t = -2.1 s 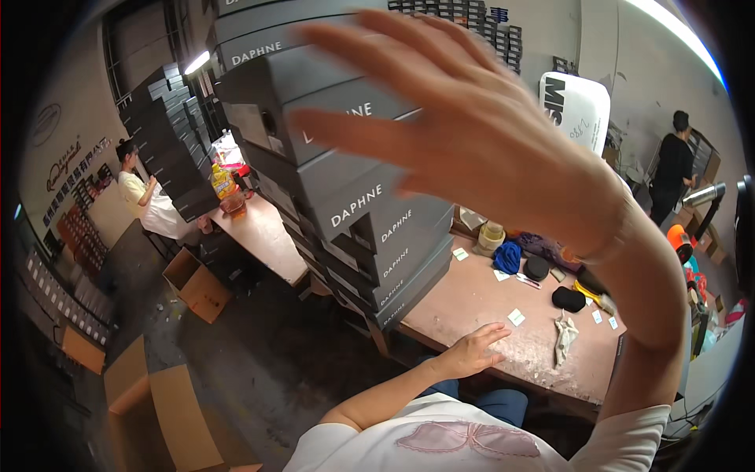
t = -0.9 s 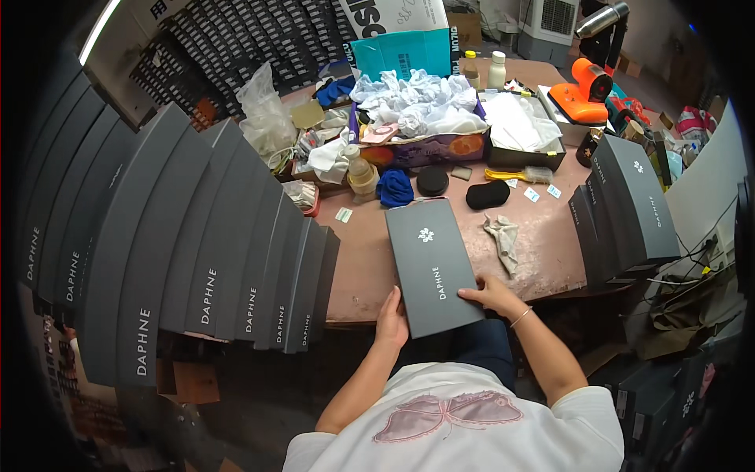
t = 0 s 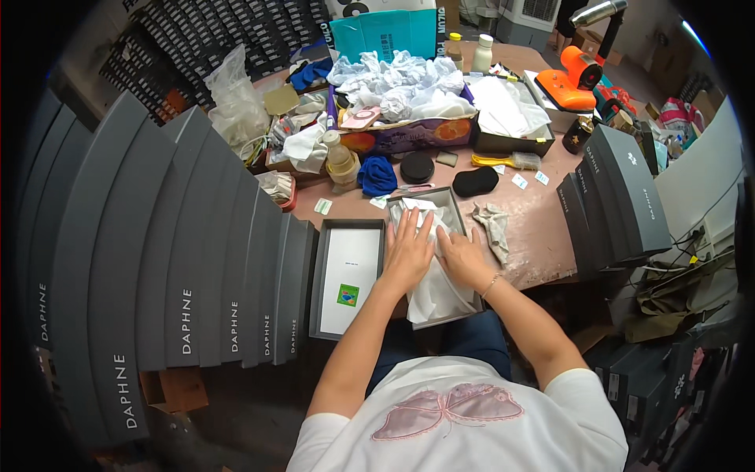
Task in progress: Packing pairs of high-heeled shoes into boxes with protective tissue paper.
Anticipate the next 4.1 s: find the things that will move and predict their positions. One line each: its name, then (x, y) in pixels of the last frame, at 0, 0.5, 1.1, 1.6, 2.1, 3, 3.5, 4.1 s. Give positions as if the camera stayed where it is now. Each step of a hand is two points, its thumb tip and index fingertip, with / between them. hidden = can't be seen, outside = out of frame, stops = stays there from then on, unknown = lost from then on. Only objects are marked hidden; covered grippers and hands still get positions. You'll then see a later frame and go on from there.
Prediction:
white slingback high-heeled shoe: hidden (474, 257) (394, 271) (395, 290) (388, 310) (397, 282) (436, 258) (428, 258)
white tissue shoe wrapper: (432, 269) (471, 266) (393, 269) (396, 291) (389, 312) (384, 269) (419, 246) (295, 192)
left hand: (428, 248)/(424, 222) (418, 234)/(415, 217) (386, 307)/(395, 287) (381, 308)/(395, 288) (347, 297)/(382, 281) (331, 290)/(353, 270) (351, 228)/(367, 228) (344, 233)/(333, 234)
right hand: (445, 258)/(441, 230) (501, 242)/(487, 229) (435, 296)/(432, 291) (433, 264)/(416, 272) (424, 314)/(421, 303) (439, 328)/(431, 294) (463, 302)/(468, 267) (490, 292)/(476, 274)

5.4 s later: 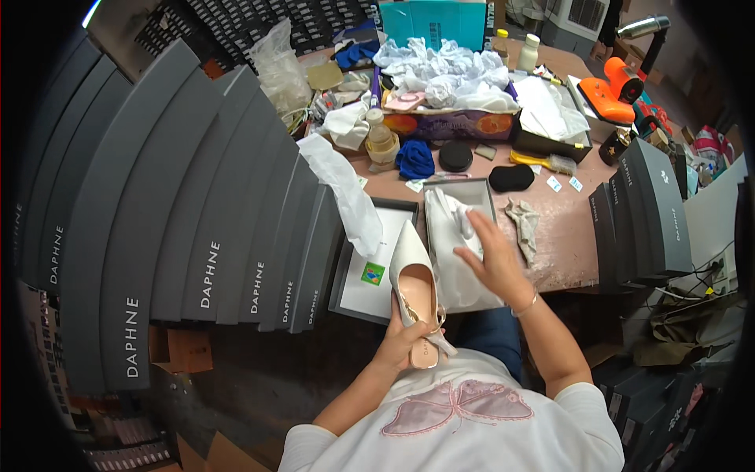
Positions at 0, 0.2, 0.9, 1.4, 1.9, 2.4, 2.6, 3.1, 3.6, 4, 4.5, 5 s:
white slingback high-heeled shoe: (415, 289) (421, 290) (407, 314) (428, 319) (411, 320) (416, 316) (423, 321) (434, 309) (418, 299) (411, 281) (416, 280) (424, 282)
left hand: (429, 326)/(405, 285) (445, 336)/(405, 297) (383, 277)/(393, 270) (405, 267)/(417, 259) (381, 277)/(394, 269) (394, 267)/(403, 255) (398, 276)/(409, 271) (409, 311)/(436, 306) (384, 287)/(432, 281) (374, 269)/(422, 259) (382, 267)/(432, 270) (386, 265)/(440, 271)
right hand: (463, 243)/(469, 213) (401, 299)/(410, 283) (383, 323)/(395, 313) (421, 308)/(417, 288) (395, 298)/(398, 297) (429, 335)/(416, 314) (397, 328)/(404, 319) (409, 330)/(425, 307) (480, 316)/(476, 298) (435, 358)/(430, 326) (428, 360)/(421, 341) (447, 349)/(437, 334)

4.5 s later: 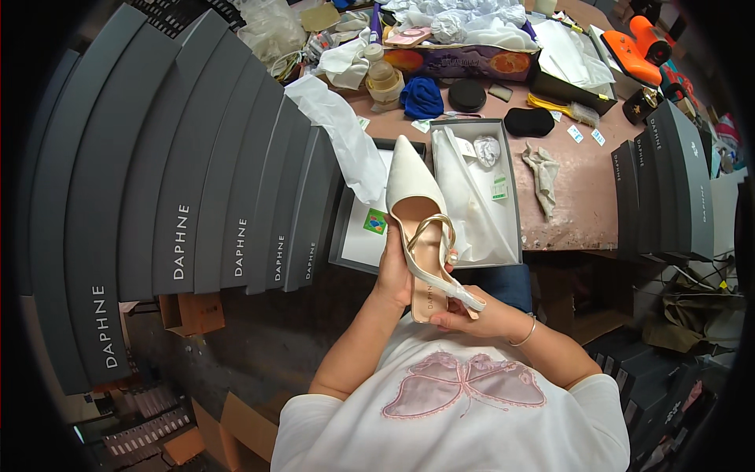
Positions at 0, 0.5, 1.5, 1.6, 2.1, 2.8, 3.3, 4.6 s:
white slingback high-heeled shoe: (421, 230) (431, 231) (432, 247) (437, 251) (372, 246) (394, 243) (399, 242) (448, 227)
crumpled paper stuffing ball: (486, 151) (486, 151) (434, 240) (437, 225) hidden hidden hidden hidden
left hand: (383, 216)/(439, 219) (387, 213)/(449, 221) (425, 264)/(439, 239) (437, 265)/(450, 246) (377, 236)/(406, 217) (390, 233)/(433, 219) (372, 223)/(418, 212) (363, 257)/(351, 241)
right hand: (433, 323)/(426, 299) (455, 310)/(443, 292) (441, 253)/(442, 231) (440, 235)/(449, 216) (451, 279)/(443, 235) (437, 307)/(438, 296) (455, 294)/(445, 290) (452, 253)/(439, 272)

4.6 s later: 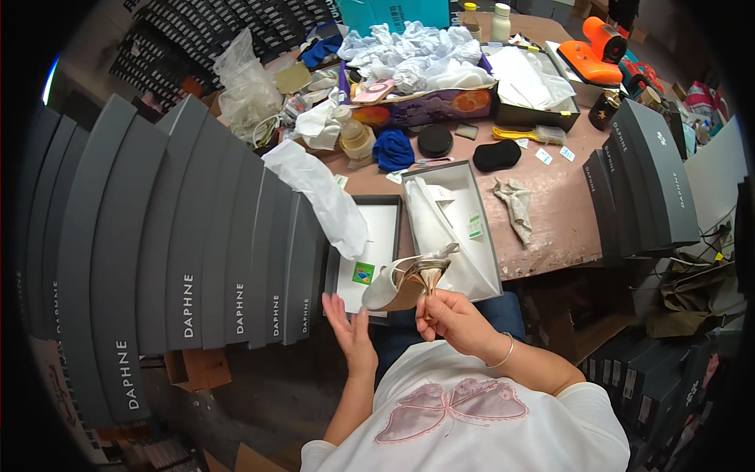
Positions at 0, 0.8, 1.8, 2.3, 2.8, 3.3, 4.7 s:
white slingback high-heeled shoe: (409, 278) (386, 275) (398, 289) (395, 285) (369, 224) stops
white slingback high-heeled shoe: hidden hidden hidden hidden (448, 229) (423, 257) (537, 180)
white tissue shoe wrapper: (444, 236) (444, 236) (444, 236) (444, 236) (446, 232) (423, 257) (441, 206)
left hand: (352, 307)/(341, 293) (358, 300)/(391, 291) (409, 336)/(407, 307) (385, 305)/(408, 297) (359, 261)/(320, 240) (396, 274)/(405, 258) (471, 259)/(465, 239)
right hand: (429, 296)/(421, 314) (424, 336)/(417, 330) (433, 349)/(430, 341) (433, 326)/(425, 305) (452, 264)/(457, 227) (442, 247)/(443, 217) (572, 211)/(561, 214)

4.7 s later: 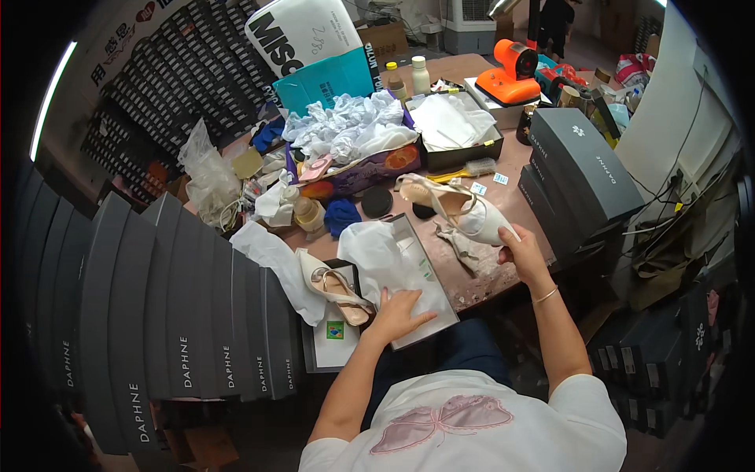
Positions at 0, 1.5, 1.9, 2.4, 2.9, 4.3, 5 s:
white slingback high-heeled shoe: (462, 212) (383, 338) (385, 362) (379, 363) (386, 364) (381, 367) (389, 358)
white tissue shoe wrapper: (383, 260) (391, 273) stops
crumpled paper stuffing ball: (471, 218) (407, 283) stops
left hand: (420, 298)/(411, 282) (360, 349)/(367, 332) (343, 321)/(353, 308) (343, 326)/(350, 313) (350, 317)/(362, 307) (342, 328)/(350, 317) (352, 338)/(383, 326)
right hand: (500, 229)/(494, 235) (364, 343)/(367, 331) (359, 372)/(371, 358) (389, 376)/(385, 366) (369, 361)/(377, 343) (359, 377)/(367, 356) (401, 416)/(390, 389)

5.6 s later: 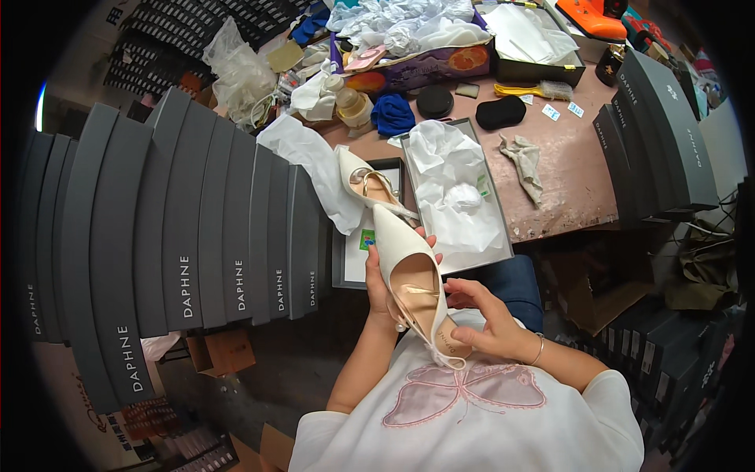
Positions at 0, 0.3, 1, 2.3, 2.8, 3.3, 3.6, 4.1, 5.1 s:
white slingback high-heeled shoe: (414, 283) (400, 268) (405, 260) (407, 266) (420, 277) (424, 260) (418, 248) (387, 245) (406, 239)
crumpled paper stuffing ball: (464, 197) (464, 197) (464, 197) (464, 197) (466, 182) (421, 243) (412, 226) hidden hidden
left hand: (368, 244)/(414, 227) (350, 227)/(400, 210) (375, 214)/(409, 209) (377, 257)/(401, 247) (427, 306)/(414, 268) (434, 293)/(412, 250) (406, 266)/(421, 245) (380, 254)/(425, 232) (342, 252)/(370, 230)
right hand: (452, 331)/(449, 281) (449, 343)/(436, 304) (437, 303)/(418, 316) (447, 288)/(447, 303) (468, 205)/(466, 181) (429, 254)/(422, 224) (433, 240)/(432, 182) (430, 321)/(431, 305) (479, 246)/(462, 267)

